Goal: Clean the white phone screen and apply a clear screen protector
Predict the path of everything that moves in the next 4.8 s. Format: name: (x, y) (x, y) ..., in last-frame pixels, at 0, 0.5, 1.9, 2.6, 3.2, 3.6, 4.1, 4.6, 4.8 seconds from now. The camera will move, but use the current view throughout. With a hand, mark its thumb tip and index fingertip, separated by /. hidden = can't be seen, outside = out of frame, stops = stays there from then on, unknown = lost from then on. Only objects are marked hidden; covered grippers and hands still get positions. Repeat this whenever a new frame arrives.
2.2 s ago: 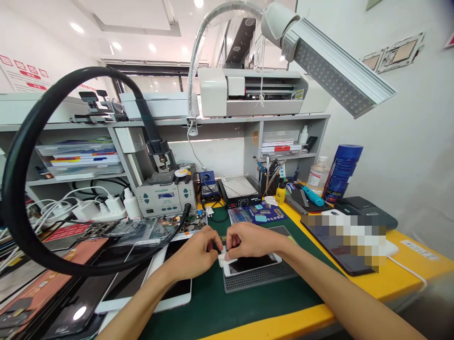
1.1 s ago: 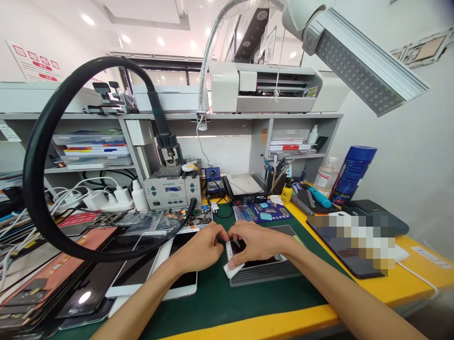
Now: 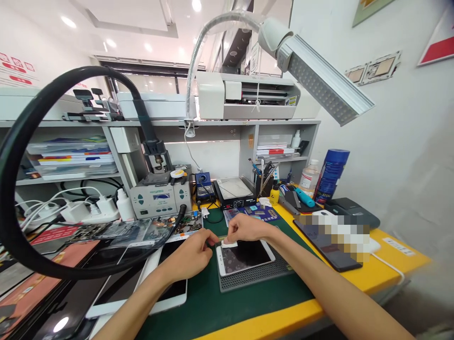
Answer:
small white cleaning wipe: (228, 244) (261, 235) (273, 262) (249, 270) (234, 274) (228, 274) (227, 271) (224, 254) (237, 250)
left hand: (206, 251)/(218, 245) (209, 251)/(219, 246) (210, 254)/(220, 249) (209, 254)/(220, 250) (207, 254)/(219, 252) (207, 253)/(219, 252) (211, 250)/(221, 250) stops
right hand: (225, 244)/(234, 241) (259, 238)/(264, 232) (270, 267)/(276, 255) (244, 275)/(253, 262) (229, 282)/(239, 264) (222, 282)/(235, 265) (223, 274)/(237, 246) (224, 259)/(236, 241) (238, 256)/(247, 239)

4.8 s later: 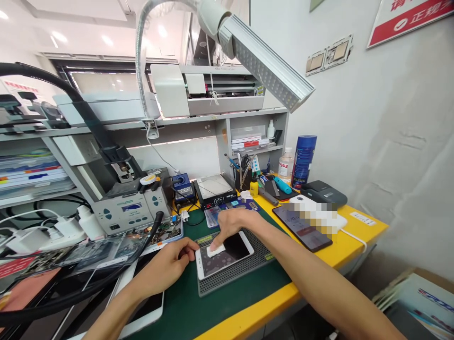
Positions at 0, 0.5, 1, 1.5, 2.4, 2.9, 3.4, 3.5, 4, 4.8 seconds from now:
small white cleaning wipe: (216, 249) (226, 244) (236, 242) (229, 245) (229, 244) (233, 257) (239, 251) (237, 259) (222, 262) (239, 236)
left hand: (190, 255)/(199, 254) (190, 254)/(199, 253) (189, 254)/(199, 253) (190, 255)/(199, 254) (190, 254)/(199, 253) (191, 255)/(200, 252) (191, 254)/(199, 254) (191, 254)/(199, 254) (191, 253)/(198, 254) (202, 254)/(201, 253)
right hand: (215, 256)/(227, 236) (223, 249)/(232, 238) (235, 247)/(233, 238) (225, 249)/(234, 239) (228, 248)/(233, 238) (234, 259)/(230, 237) (238, 256)/(230, 237) (238, 262)/(230, 237) (221, 263)/(227, 239) (237, 235)/(236, 236)

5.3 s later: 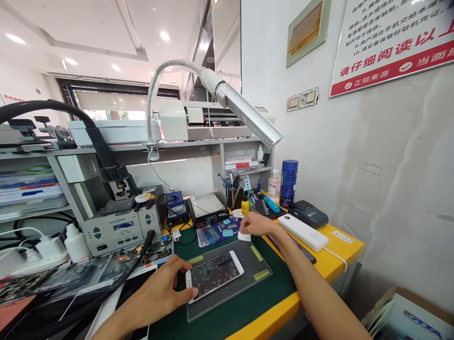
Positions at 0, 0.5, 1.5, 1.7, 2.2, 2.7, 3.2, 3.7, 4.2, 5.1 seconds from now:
white smartphone: (215, 275) (215, 274) (207, 264) (197, 246) (178, 257) (182, 251) (189, 260) (191, 261) (186, 253) (179, 251)
small white cleaning wipe: (244, 236) (246, 238) hidden hidden (245, 240) (220, 236) (193, 250) (219, 219) (160, 290) (187, 226)
left hand: (197, 286)/(191, 272) (197, 288)/(192, 272) (186, 251)/(186, 250) (179, 241)/(188, 244) (176, 245)/(180, 243) (180, 246)/(181, 239) (188, 249)/(190, 243) (184, 242)/(201, 246) (164, 238)/(184, 251) (165, 236)/(188, 237)
right hand: (243, 233)/(241, 235) (246, 234)/(241, 234) (215, 256)/(217, 254) (202, 244)/(208, 246) (237, 227)/(242, 230) (218, 235)/(221, 238) (192, 246)/(200, 248) (218, 213)/(217, 214) (174, 292)/(157, 295) (190, 224)/(187, 222)

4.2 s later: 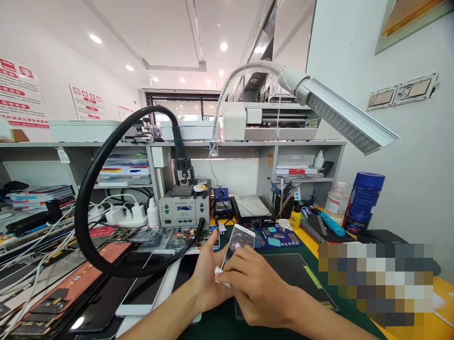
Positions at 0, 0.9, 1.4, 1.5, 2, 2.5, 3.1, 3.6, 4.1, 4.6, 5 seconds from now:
white smartphone: (238, 249) (232, 245) (218, 239) (217, 240) (226, 249) (238, 262) (252, 281) (233, 258) (232, 261) (231, 263) (237, 256)
small white cleaning wipe: (221, 277) (243, 223) (215, 255) (217, 255) (253, 226) (254, 228) (251, 230) (251, 233) (233, 264) (259, 218) (245, 245)
left hand: (220, 230)/(239, 247) (221, 228)/(241, 235) (210, 230)/(225, 229) (208, 230)/(222, 227) (234, 247)/(232, 235) (248, 259)/(247, 249) (264, 275)/(264, 267) (233, 237)/(240, 252) unknown
right hand: (231, 284)/(216, 281) (246, 223)/(241, 220) (218, 262)/(211, 266) (222, 262)/(214, 266) (255, 222)/(250, 226) (255, 225)/(253, 229) (253, 225)/(247, 226) (256, 229)/(247, 224) (235, 264)/(227, 270) (259, 212)/(256, 217) (248, 246)/(239, 245)

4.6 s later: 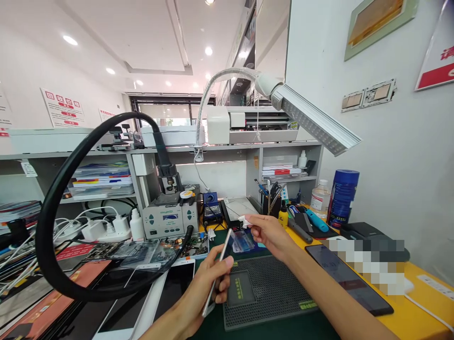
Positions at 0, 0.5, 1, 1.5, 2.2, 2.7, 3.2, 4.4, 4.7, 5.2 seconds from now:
white smartphone: (218, 271) (223, 263) (212, 266) (208, 261) (213, 259) (201, 257) (201, 254) (226, 284) (217, 262) (213, 257)
small white cleaning wipe: (245, 222) (227, 253) (239, 238) (216, 279) (245, 225) (196, 286) (210, 276) (258, 226) (265, 233) (277, 245)
left hand: (232, 256)/(233, 249) (228, 277)/(231, 240) (213, 249)/(228, 250) (213, 237)/(218, 255) (211, 240)/(223, 241) (193, 237)/(207, 242) (192, 235)/(209, 236) (226, 246)/(244, 265) (210, 237)/(220, 244) (208, 238)/(213, 243)
right hand: (245, 216)/(243, 220) (230, 253)/(222, 253) (238, 227)/(236, 235) (217, 273)/(209, 277) (245, 220)/(242, 221) (202, 297)/(195, 298) (215, 279)/(214, 280) (259, 222)/(260, 229) (250, 230)/(253, 241) (218, 280)/(215, 266)

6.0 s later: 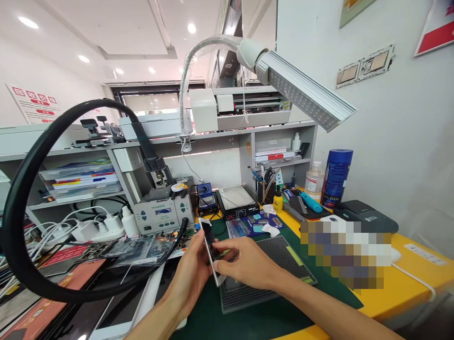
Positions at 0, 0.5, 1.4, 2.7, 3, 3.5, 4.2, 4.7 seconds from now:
white smartphone: (211, 250) (215, 250) (212, 245) (213, 242) (220, 262) (219, 261) (243, 267) (244, 270)
clear plastic screen film: hidden (234, 274) (236, 238) hidden hidden hidden hidden hidden
left hand: (207, 231)/(213, 232) (222, 251)/(217, 229) (218, 244)/(209, 229) (215, 239)/(207, 227) (226, 248)/(224, 234) (214, 247)/(214, 237) (216, 256)/(221, 256) (214, 258)/(220, 253)
right hand: (219, 266)/(209, 247) (223, 260)/(213, 246) (238, 230)/(240, 238) (224, 234)/(224, 222) (224, 268)/(221, 236) (220, 302)/(218, 244) (267, 287)/(241, 249) (267, 231)/(270, 230)

